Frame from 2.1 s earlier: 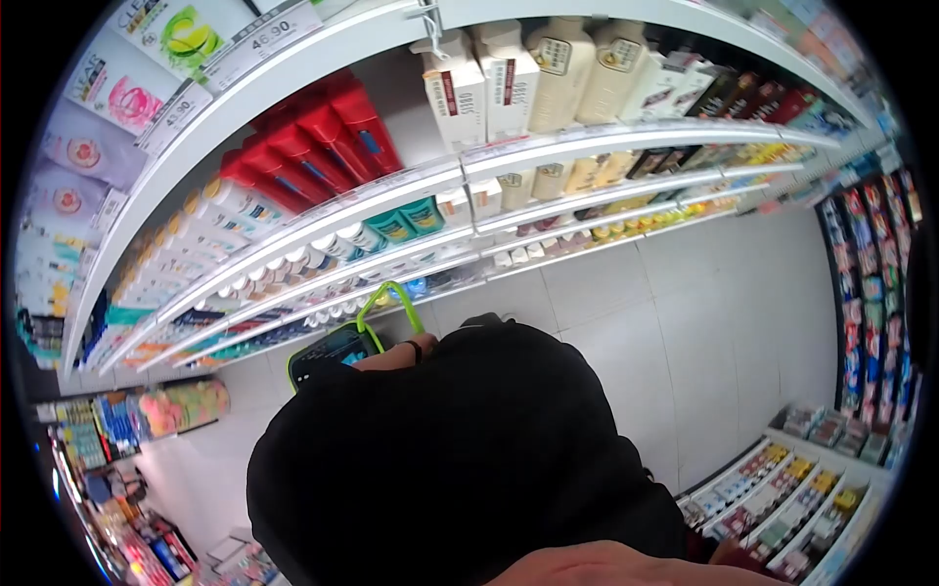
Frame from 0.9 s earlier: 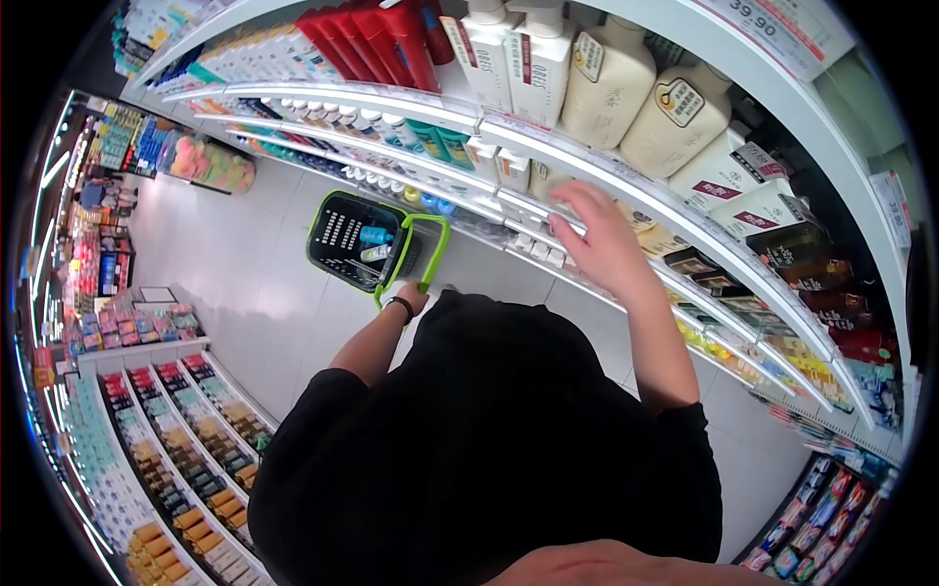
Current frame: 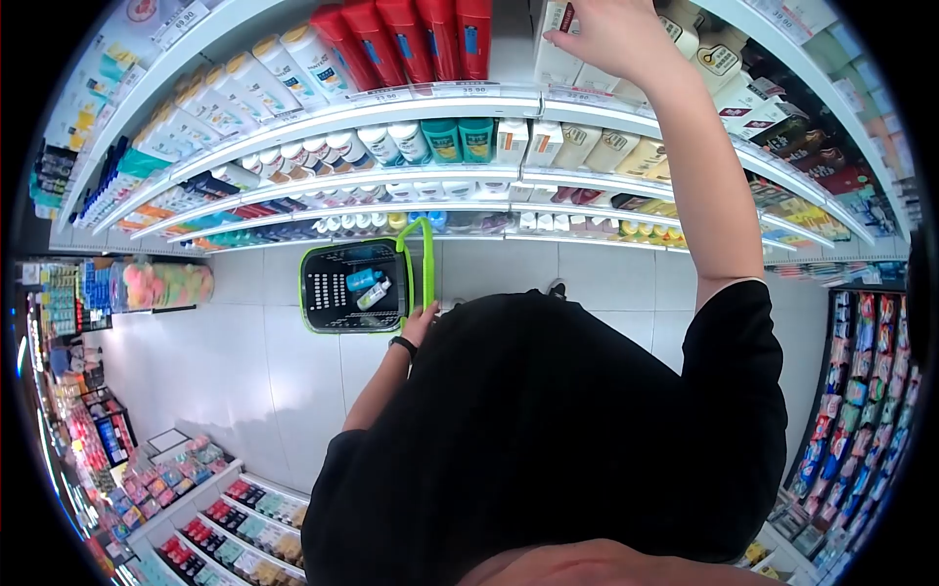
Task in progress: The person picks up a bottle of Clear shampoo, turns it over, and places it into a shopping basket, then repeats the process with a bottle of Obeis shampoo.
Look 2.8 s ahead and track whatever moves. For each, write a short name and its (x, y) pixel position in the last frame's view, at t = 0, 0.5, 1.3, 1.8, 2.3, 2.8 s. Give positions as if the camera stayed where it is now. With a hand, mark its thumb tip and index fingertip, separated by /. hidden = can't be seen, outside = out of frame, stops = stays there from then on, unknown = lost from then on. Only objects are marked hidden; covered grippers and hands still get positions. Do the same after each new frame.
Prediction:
white Obeis shampoo pump bottle: (558, 44) (557, 35) (603, 115) (577, 260) (535, 260) (570, 248)
left hand: (439, 309)/(436, 311) (452, 314)/(444, 319) (465, 314)/(456, 323) (459, 310)/(450, 319) (455, 313)/(448, 319) (452, 316)/(446, 322)
right hand: (562, 31)/outside (562, 58)/(554, 9) (691, 62)/(709, 52) (601, 135)/(574, 150) (586, 252)/(512, 231) (597, 186)/(523, 228)

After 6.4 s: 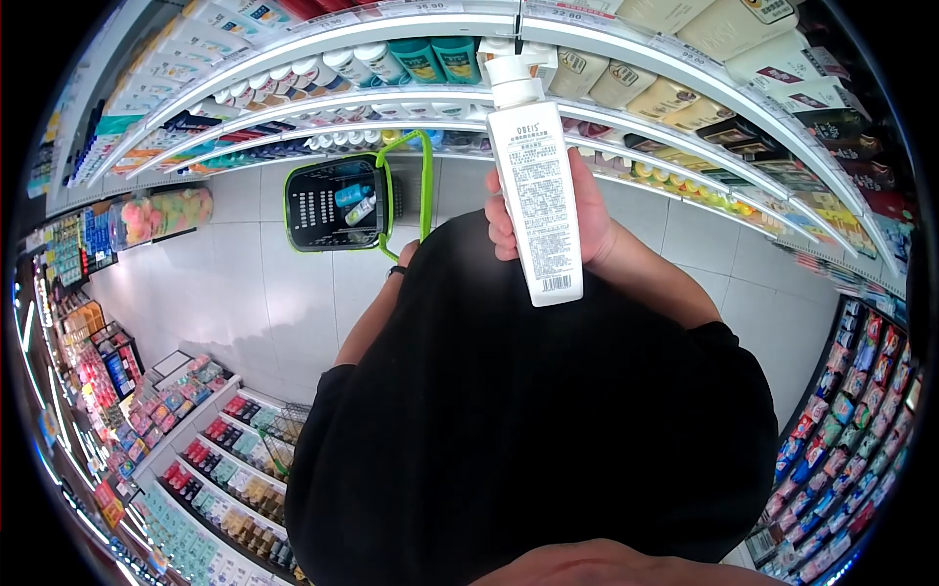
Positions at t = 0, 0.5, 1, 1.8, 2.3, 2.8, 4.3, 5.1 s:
white Obeis shampoo pump bottle: (537, 192) (539, 197) (544, 197) (693, 208) (729, 223) (757, 222) (661, 174) (549, 140)
green and black shopping basket: hidden hidden (339, 202) (374, 199) (390, 199) (414, 197) (393, 187) (343, 191)
right hand: (578, 142)/(490, 184) (581, 145)/(493, 189) (584, 147)/(498, 188) (722, 177)/(658, 188) (753, 198)/(706, 203) (778, 204)/(741, 198) (688, 140)/(630, 152) (598, 105)/(506, 121)

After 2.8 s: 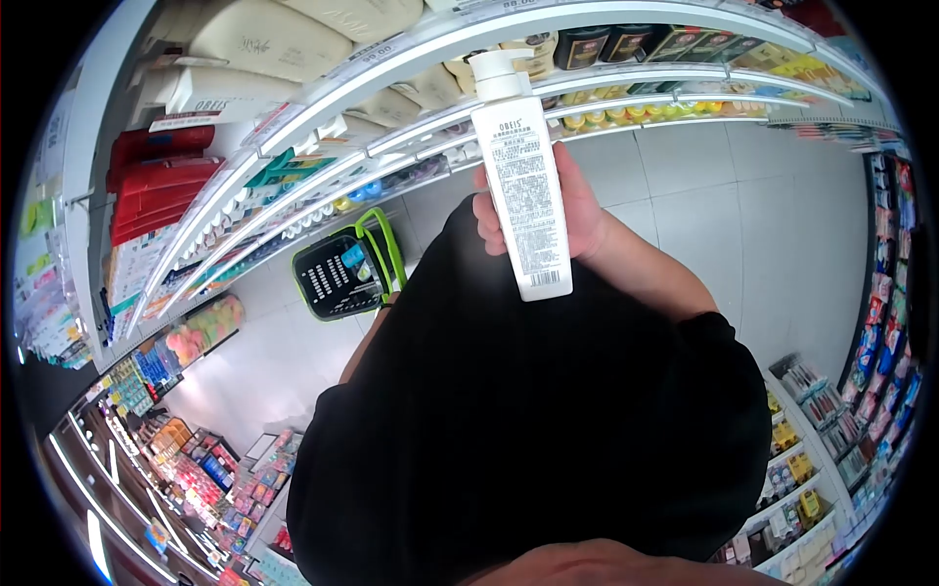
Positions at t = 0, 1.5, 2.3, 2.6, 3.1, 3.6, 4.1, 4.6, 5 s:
white Obeis shampoo pump bottle: (524, 188) (358, 232) (281, 265) (284, 254) (294, 257) (282, 262) (283, 253) stops
green and black shopping basket: (342, 270) (313, 277) (291, 289) stops
left hand: (414, 280)/(409, 281) (366, 283)/(365, 275) (333, 276)/(335, 275) (331, 279)/(333, 279) (331, 278)/(335, 283) (334, 275)/(337, 277) stops
right hand: (562, 133)/(471, 180) (377, 169)/(321, 239) (289, 216)/(258, 267) (297, 205)/(260, 254) (311, 211)/(268, 254) (292, 216)/(259, 261) (297, 206)/(259, 252) stops

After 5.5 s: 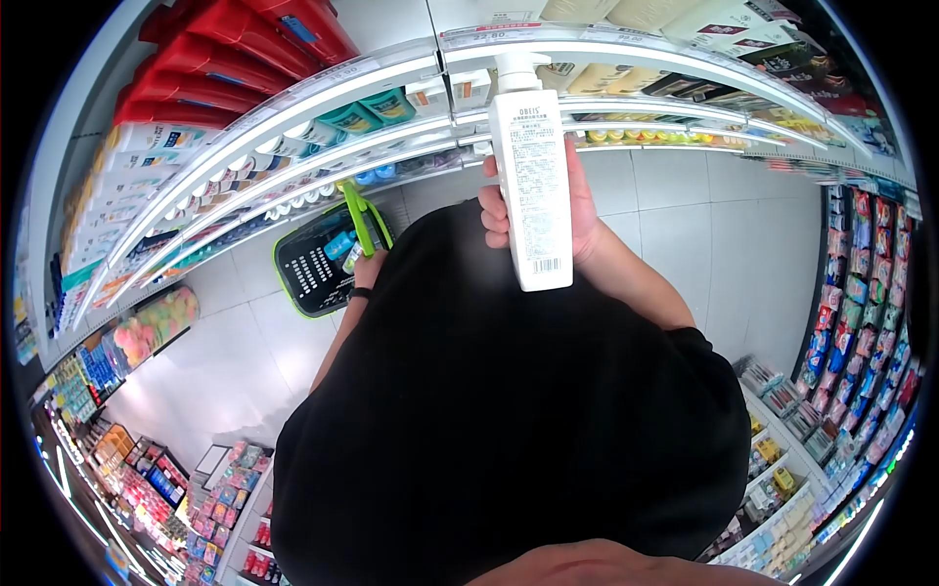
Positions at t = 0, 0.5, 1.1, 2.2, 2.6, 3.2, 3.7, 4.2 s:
white Obeis shampoo pump bottle: (533, 180) (549, 183) (547, 178) (555, 177) (557, 180) (564, 179) (556, 178) (554, 191)
right hand: (573, 134)/(489, 168) (589, 141)/(509, 170) (584, 133)/(505, 166) (588, 131)/(512, 164) (593, 137)/(514, 169) (596, 136)/(522, 167) (591, 135)/(516, 167) (589, 147)/(513, 180)

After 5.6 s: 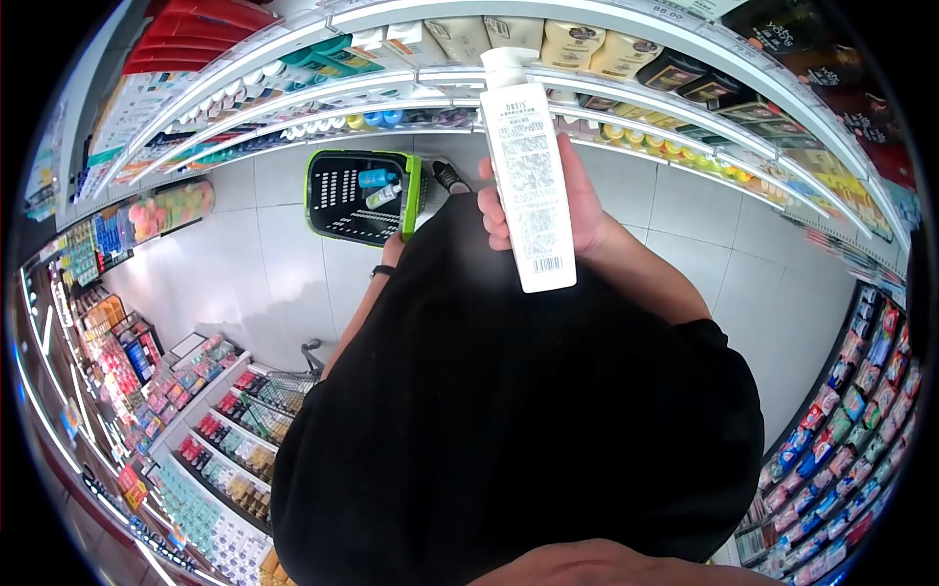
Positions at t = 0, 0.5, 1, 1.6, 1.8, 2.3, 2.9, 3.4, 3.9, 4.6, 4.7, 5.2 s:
white Obeis shampoo pump bottle: (530, 179) (539, 173) (522, 152) (530, 153) (531, 163) (464, 181) (342, 226) (322, 228) (332, 223) (367, 201) (368, 202) (361, 221)
green and black shopping basket: (361, 196) (361, 194) (359, 193) (360, 193) (361, 193) (342, 195) (309, 209) (303, 210) (321, 200) (335, 192) stops
left hand: (418, 236)/(409, 236) (427, 230)/(416, 229) (432, 232)/(419, 231) (432, 232)/(418, 231) (427, 233)/(415, 232) (402, 229)/(395, 229) (335, 227)/(328, 224) (321, 222)/(317, 218) stops
right hand: (570, 129)/(479, 175) (579, 124)/(495, 164) (556, 101)/(478, 151) (563, 104)/(486, 152) (560, 112)/(487, 159) (500, 129)/(419, 179) (372, 178)/(310, 225) (347, 185)/(293, 228) (360, 179)/(301, 221) (398, 159)/(332, 187) (398, 159)/(334, 186) (391, 177)/(330, 208)

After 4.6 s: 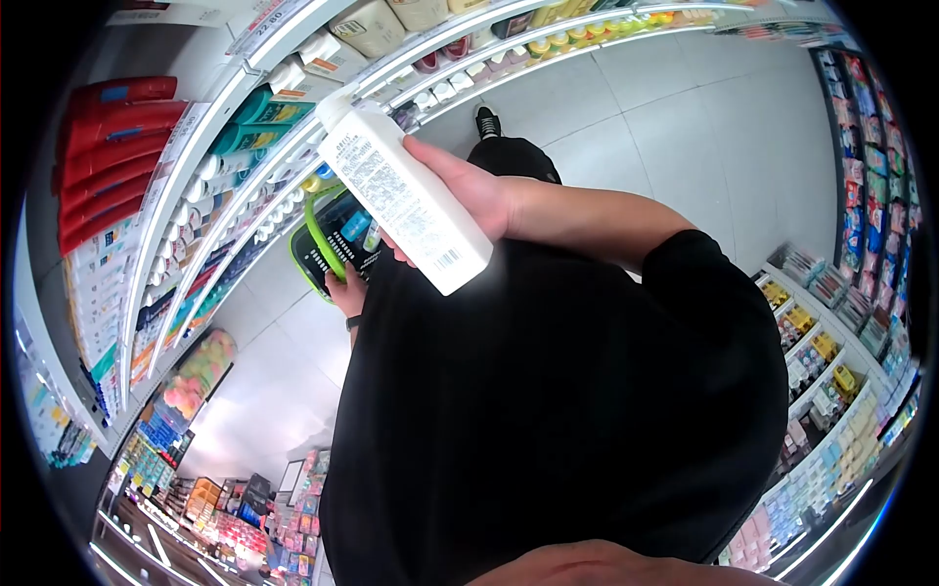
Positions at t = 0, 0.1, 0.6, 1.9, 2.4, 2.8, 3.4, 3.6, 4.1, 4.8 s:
white Obeis shampoo pump bottle: (403, 192) (406, 193) (408, 219) (411, 206) (404, 191) (405, 211) (435, 225) (462, 201) (542, 166) (544, 143)
green and black shopping basket: (343, 240) (342, 240) (344, 245) (344, 241) (341, 236) (337, 244) (344, 254) (348, 252) (366, 243) (363, 238)
right hand: (408, 135)/(358, 198) (408, 135)/(359, 197) (410, 158)/(366, 226) (415, 149)/(368, 213) (405, 131)/(359, 198) (397, 150)/(357, 243) (426, 165)/(378, 249) (453, 144)/(400, 227) (532, 113)/(484, 189) (537, 91)/(486, 164)

